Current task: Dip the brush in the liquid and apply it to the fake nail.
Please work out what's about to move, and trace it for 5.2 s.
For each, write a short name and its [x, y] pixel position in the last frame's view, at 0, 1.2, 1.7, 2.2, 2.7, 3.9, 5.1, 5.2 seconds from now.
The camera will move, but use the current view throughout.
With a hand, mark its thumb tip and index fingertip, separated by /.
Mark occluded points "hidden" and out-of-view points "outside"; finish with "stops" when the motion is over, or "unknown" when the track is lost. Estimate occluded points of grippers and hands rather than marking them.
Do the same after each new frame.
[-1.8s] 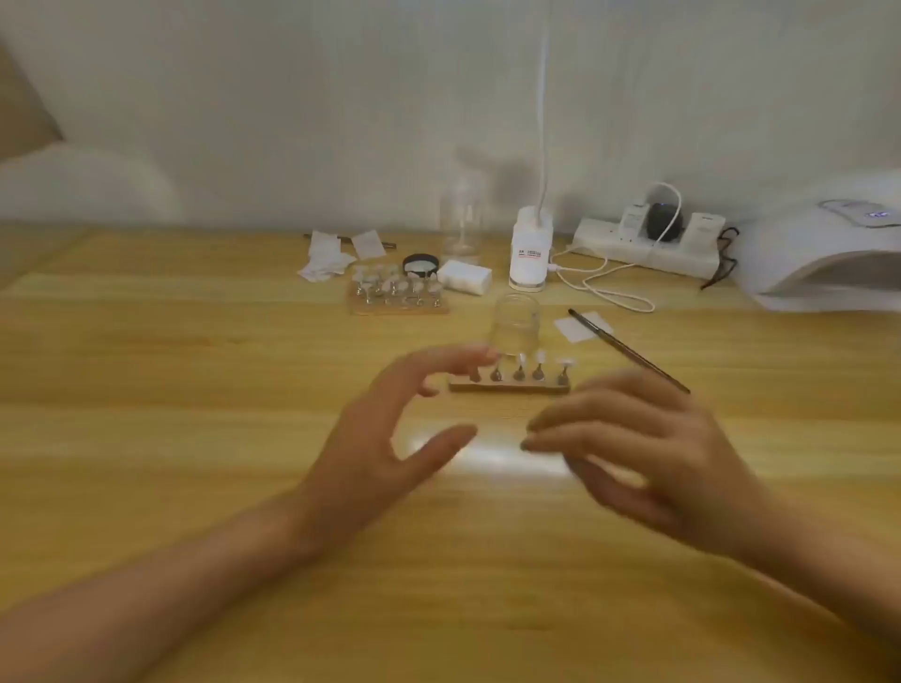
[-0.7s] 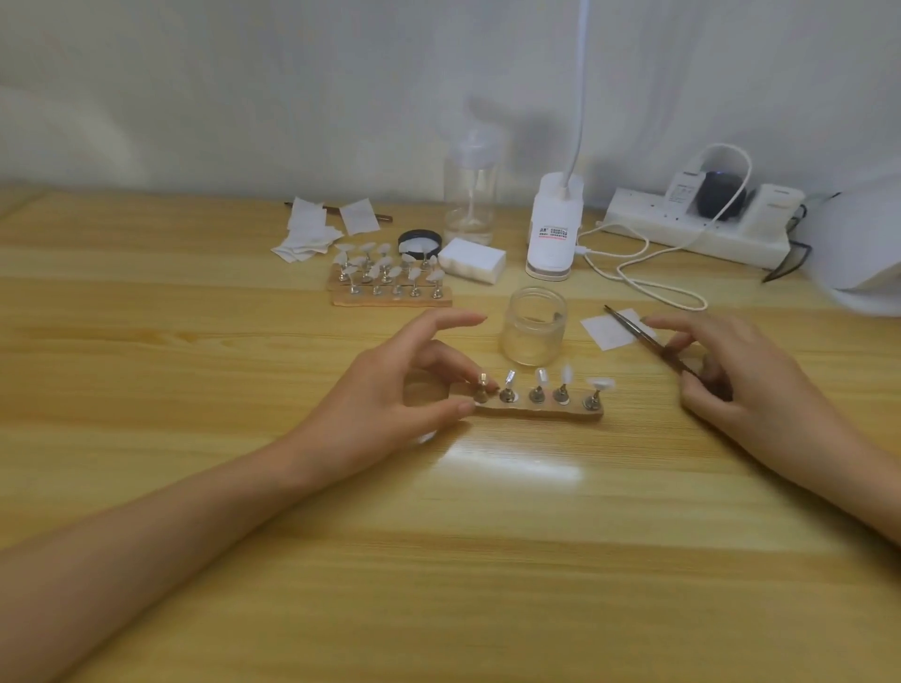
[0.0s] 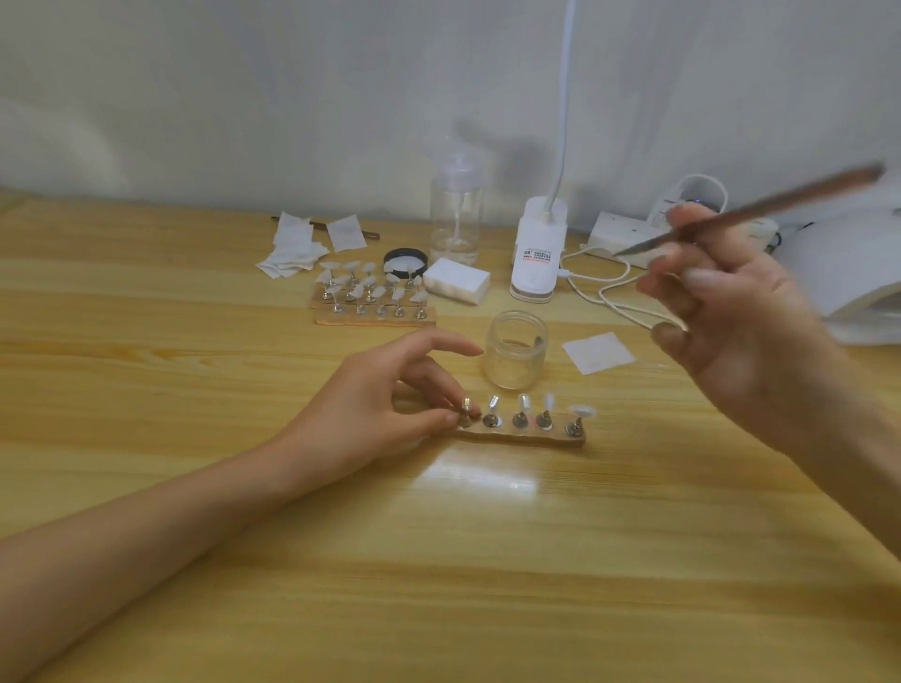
brown-handled nail brush: [750, 211] [580, 308] [603, 295] [606, 295] [600, 295] [595, 297] [599, 299] [605, 298]
fake nail on metal stand: [466, 413] [475, 298] [479, 315] [487, 328] stops
left hand: [460, 417]/[481, 348] [481, 302]/[470, 235] [480, 316]/[470, 247] [485, 327]/[476, 250] [486, 324]/[480, 249] [487, 321]/[486, 242] [485, 325]/[486, 251] [486, 325]/[487, 252]
right hand: [669, 267]/[669, 222] [561, 300]/[562, 316] [600, 286]/[596, 293] [607, 280]/[612, 295] [598, 279]/[607, 296] [597, 280]/[602, 297] [593, 284]/[600, 300] [601, 281]/[611, 297]

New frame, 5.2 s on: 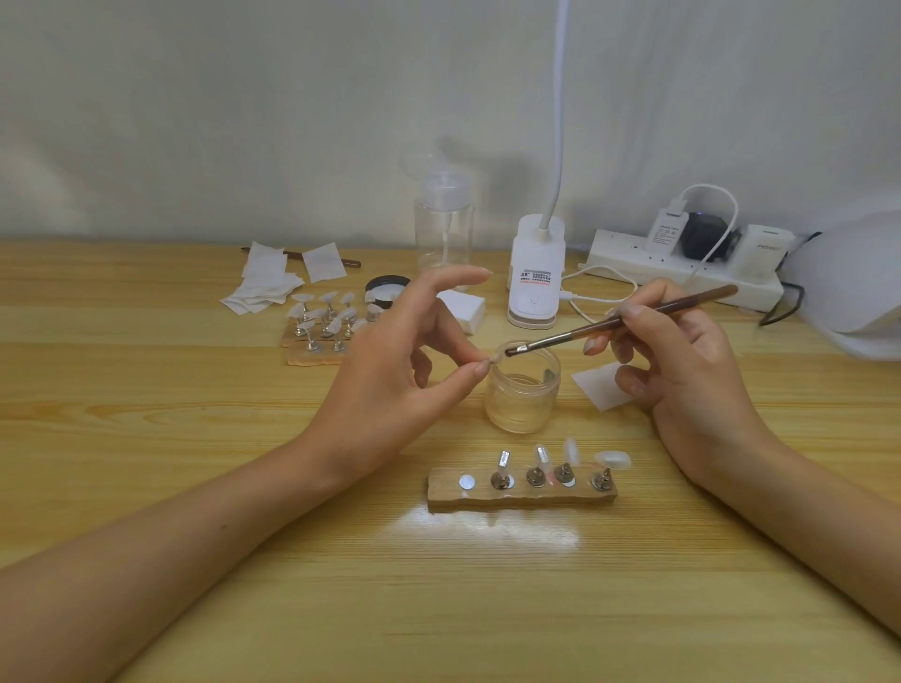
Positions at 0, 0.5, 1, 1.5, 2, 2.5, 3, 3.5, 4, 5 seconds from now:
brown-handled nail brush: [622, 321] [612, 323] [616, 325] [618, 324] [618, 327] [621, 323] [625, 318] [618, 323] [621, 322] [689, 330]
left hand: [486, 358]/[482, 274] [486, 357]/[483, 273] [489, 355]/[485, 280] [495, 355]/[493, 279] [489, 352]/[492, 284] [488, 354]/[499, 290] stops
right hand: [616, 301]/[631, 320] [607, 305]/[619, 322] [606, 308]/[622, 327] [606, 309]/[620, 325] [611, 309]/[623, 326] [615, 303]/[629, 321] [623, 297]/[634, 315] [614, 297]/[626, 320] [616, 301]/[623, 323] [666, 318]/[664, 310]

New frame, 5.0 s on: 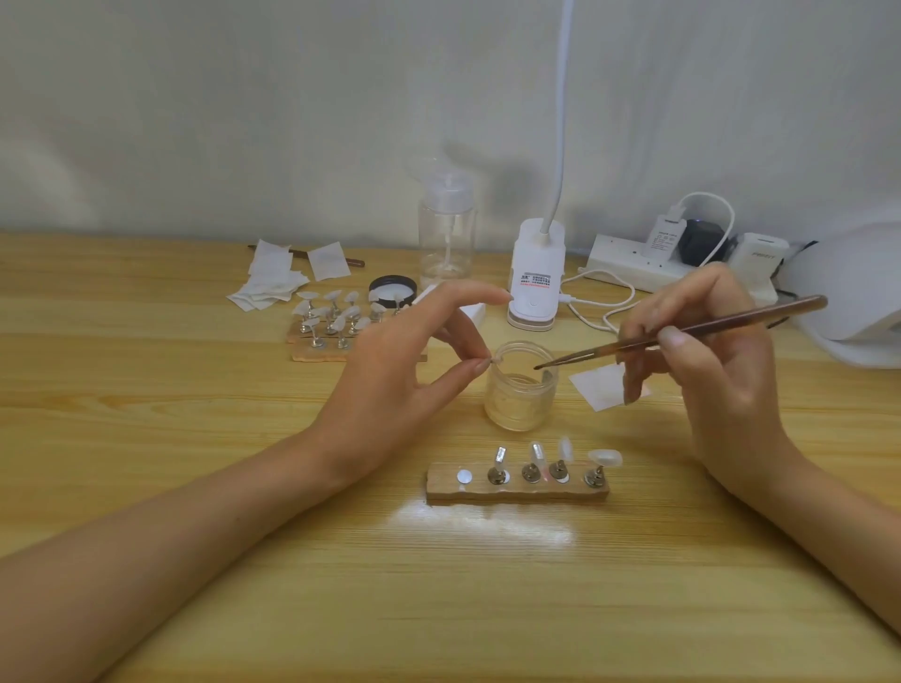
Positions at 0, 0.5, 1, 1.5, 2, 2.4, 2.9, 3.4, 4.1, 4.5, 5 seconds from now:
brown-handled nail brush: [680, 334] [721, 321] [704, 312] [698, 310] [697, 309] [687, 313] [612, 320] [595, 315] [604, 326] [603, 322] [596, 330]
fake nail on metal stand: [494, 359] [474, 302] [467, 456] [453, 467] stops
fake nail on metal stand: [497, 468] [497, 468] [497, 468] [497, 468] [497, 468] [496, 471] [459, 381] [461, 331] [469, 357] [475, 358] [479, 363]
left hand: [489, 357]/[504, 292] [476, 307]/[458, 201] [477, 459]/[464, 316] [485, 495]/[471, 323] [509, 496]/[509, 342] [501, 472]/[526, 346] [476, 370]/[484, 205] [468, 339]/[447, 261] [465, 360]/[455, 277] [470, 359]/[459, 278] [471, 359]/[466, 283]
right hand: [658, 323]/[656, 314] [703, 317]/[710, 309] [694, 313]/[693, 300] [690, 307]/[685, 303] [691, 301]/[688, 302] [689, 299]/[691, 309] [580, 305]/[597, 330] [573, 299]/[587, 324] [597, 307]/[599, 328] [614, 297]/[623, 320] [607, 304]/[615, 325]

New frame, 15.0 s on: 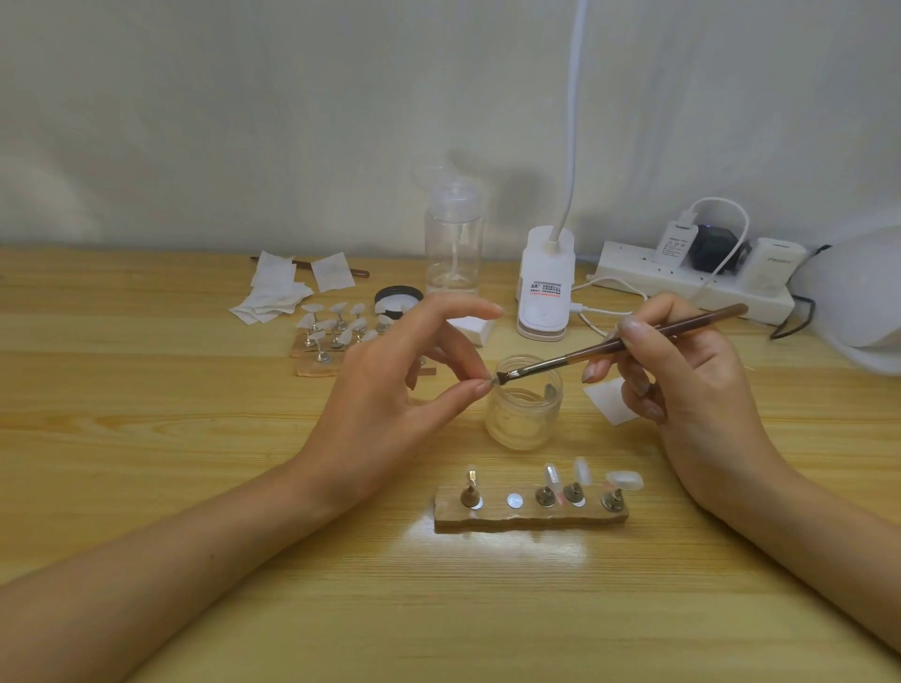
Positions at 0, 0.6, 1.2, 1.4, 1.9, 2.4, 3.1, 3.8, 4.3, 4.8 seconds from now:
brown-handled nail brush: [622, 344] [665, 336] [716, 342] [720, 336] [711, 327] [705, 327] [705, 322] [695, 317] [623, 339] [596, 359]
fake nail on metal stand: [497, 380] [495, 382] [494, 383] [493, 381] [545, 446] [514, 484] [495, 493] stops
fake nail on metal stand: [546, 487] [546, 487] [546, 487] [546, 487] [546, 487] [546, 487] [532, 494] [542, 484] [479, 334] [483, 366]
left hand: [493, 376]/[496, 306] [493, 378]/[489, 301] [491, 376]/[491, 299] [491, 374]/[488, 297] [558, 443]/[546, 269] [525, 493]/[521, 342] [555, 518]/[556, 392] [564, 479]/[608, 370] [486, 341]/[463, 250] [487, 370]/[463, 274]
right hand: [629, 317]/[632, 339] [658, 313]/[667, 337] [691, 329]/[695, 329] [709, 328]/[711, 328] [712, 316]/[718, 320] [707, 315]/[711, 319] [707, 305]/[713, 305] [701, 293]/[704, 310] [601, 315]/[610, 337] [581, 340]/[591, 363]

